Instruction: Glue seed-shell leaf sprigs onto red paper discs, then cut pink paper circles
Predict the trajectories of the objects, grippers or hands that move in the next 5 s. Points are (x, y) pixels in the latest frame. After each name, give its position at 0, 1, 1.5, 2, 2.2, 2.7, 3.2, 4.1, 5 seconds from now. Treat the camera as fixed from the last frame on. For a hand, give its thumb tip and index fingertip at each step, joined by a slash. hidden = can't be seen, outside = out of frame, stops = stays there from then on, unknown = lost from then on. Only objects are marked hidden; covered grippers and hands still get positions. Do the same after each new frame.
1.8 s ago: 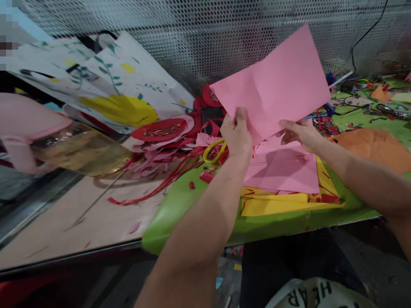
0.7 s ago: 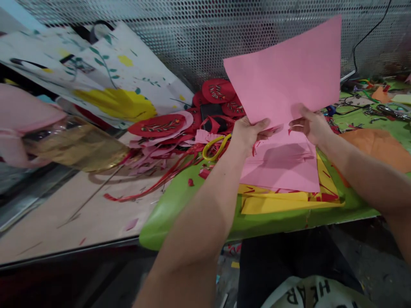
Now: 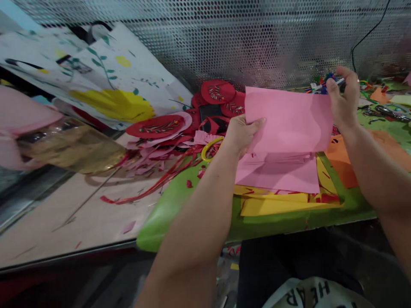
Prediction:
pink paper sheet: (288, 121) (287, 136) (294, 119) (290, 88) (288, 71) (310, 64) (284, 77) (273, 82) (299, 84)
left hand: (268, 120)/(265, 116) (258, 101)/(253, 116) unknown
right hand: (326, 80)/(329, 75) (287, 113)/(293, 121) (304, 95)/(304, 104) (277, 112)/(285, 129) (272, 112)/(278, 136) (277, 114)/(285, 135) (291, 98)/(299, 118) (309, 89)/(313, 104) (283, 107)/(287, 123)

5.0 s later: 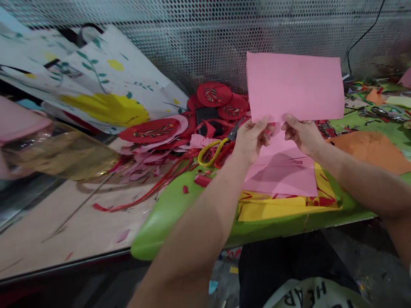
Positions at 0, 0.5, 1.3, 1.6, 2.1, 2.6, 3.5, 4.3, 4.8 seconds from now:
pink paper sheet: (295, 87) (284, 94) (272, 98) (265, 93) (257, 109) (270, 111) (271, 114) (247, 84) (255, 84)
left hand: (272, 114)/(269, 123) (282, 122)/(277, 128) (248, 110)/(244, 118) (237, 104)/(238, 115) (208, 104)/(230, 111) (248, 115)/(249, 113) (257, 123)/(256, 126) unknown
right hand: (280, 110)/(284, 126) (275, 115)/(281, 129) (296, 99)/(297, 112) (297, 96)/(294, 113) (288, 108)/(282, 123) (288, 111)/(288, 117) (292, 106)/(298, 112) (287, 113)/(292, 113) (291, 109)/(297, 110)

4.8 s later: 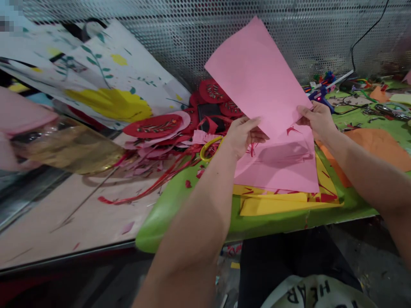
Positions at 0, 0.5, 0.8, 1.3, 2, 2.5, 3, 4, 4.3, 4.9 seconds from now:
pink paper sheet: (258, 80) (254, 60) (249, 56) (243, 65) (250, 75) (259, 89) (262, 89) (262, 86) (256, 86) (250, 84)
left hand: (265, 116)/(259, 123) (266, 117)/(259, 127) (269, 114)/(262, 128) (269, 111)/(263, 127) (261, 106)/(257, 123) (214, 101)/(217, 108) (216, 104)/(217, 110) (227, 108)/(223, 111) (272, 120)/(268, 127) (279, 126)/(279, 134)
right hand: (294, 106)/(299, 107) (296, 97)/(302, 107) (269, 125)/(278, 134) (268, 127)/(278, 134) (270, 132)/(277, 134) (278, 133)/(288, 135) (278, 133)/(288, 134) (287, 120)/(291, 123) (280, 122)/(288, 127) (274, 125)/(282, 129)

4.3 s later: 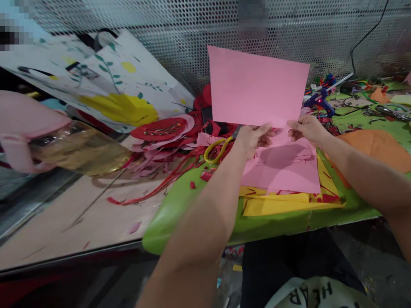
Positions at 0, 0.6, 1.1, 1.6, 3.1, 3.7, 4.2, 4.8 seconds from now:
pink paper sheet: (258, 89) (252, 88) (250, 79) (249, 80) (265, 90) (243, 71) (243, 70) (280, 113)
left hand: (274, 122)/(270, 129) (281, 127)/(281, 135) (281, 127)/(282, 136) (279, 123)/(279, 133) (279, 118)/(274, 129) (272, 111)/(274, 132) (273, 112)/(273, 133) (269, 134)/(267, 135)
right hand: (282, 124)/(290, 128) (276, 127)/(283, 131) (276, 130)/(285, 132) (274, 128)/(287, 133) (275, 129)/(287, 134) (273, 132)/(282, 135) (273, 132)/(285, 136) (295, 107)/(295, 90)

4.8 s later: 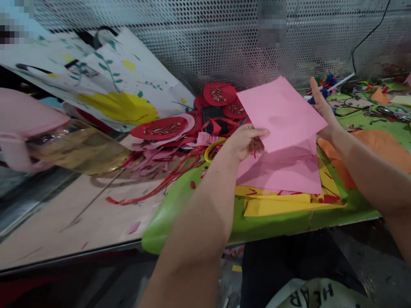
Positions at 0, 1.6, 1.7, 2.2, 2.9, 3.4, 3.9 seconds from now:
pink paper sheet: (281, 113) (281, 115) (280, 116) (281, 116) (287, 127) (297, 133) (304, 132)
left hand: (270, 134)/(268, 135) (269, 118)/(266, 122) (268, 117)/(264, 123) (266, 116)/(260, 127) (269, 123)/(258, 134) (284, 127)/(268, 139) (293, 132)/(280, 147)
right hand: (297, 107)/(296, 90) (292, 116)/(296, 120) (292, 116)/(297, 119) (293, 113)/(298, 114) (295, 110)/(300, 93) (284, 114)/(285, 122) (294, 106)/(292, 109)

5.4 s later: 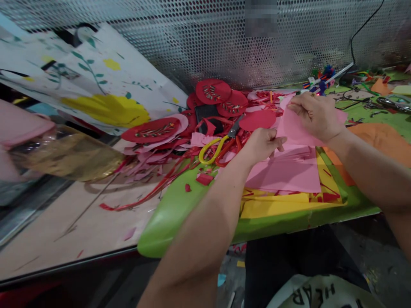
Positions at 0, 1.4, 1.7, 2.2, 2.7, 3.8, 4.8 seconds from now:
pink paper sheet: (301, 127) (294, 78) (283, 85) (260, 77) (276, 94) (280, 102) (269, 86)
left hand: (286, 139)/(281, 151) (286, 120)/(278, 130) (282, 118)/(274, 131) (263, 112)/(257, 122) (268, 113)/(264, 124) (268, 122)/(264, 123) (262, 119)/(259, 119)
right hand: (286, 104)/(287, 106) (271, 115)/(289, 133) (284, 99)/(297, 121) (326, 67)/(326, 92) (281, 105)/(290, 125) (280, 111)/(291, 120) (278, 121)/(292, 127)

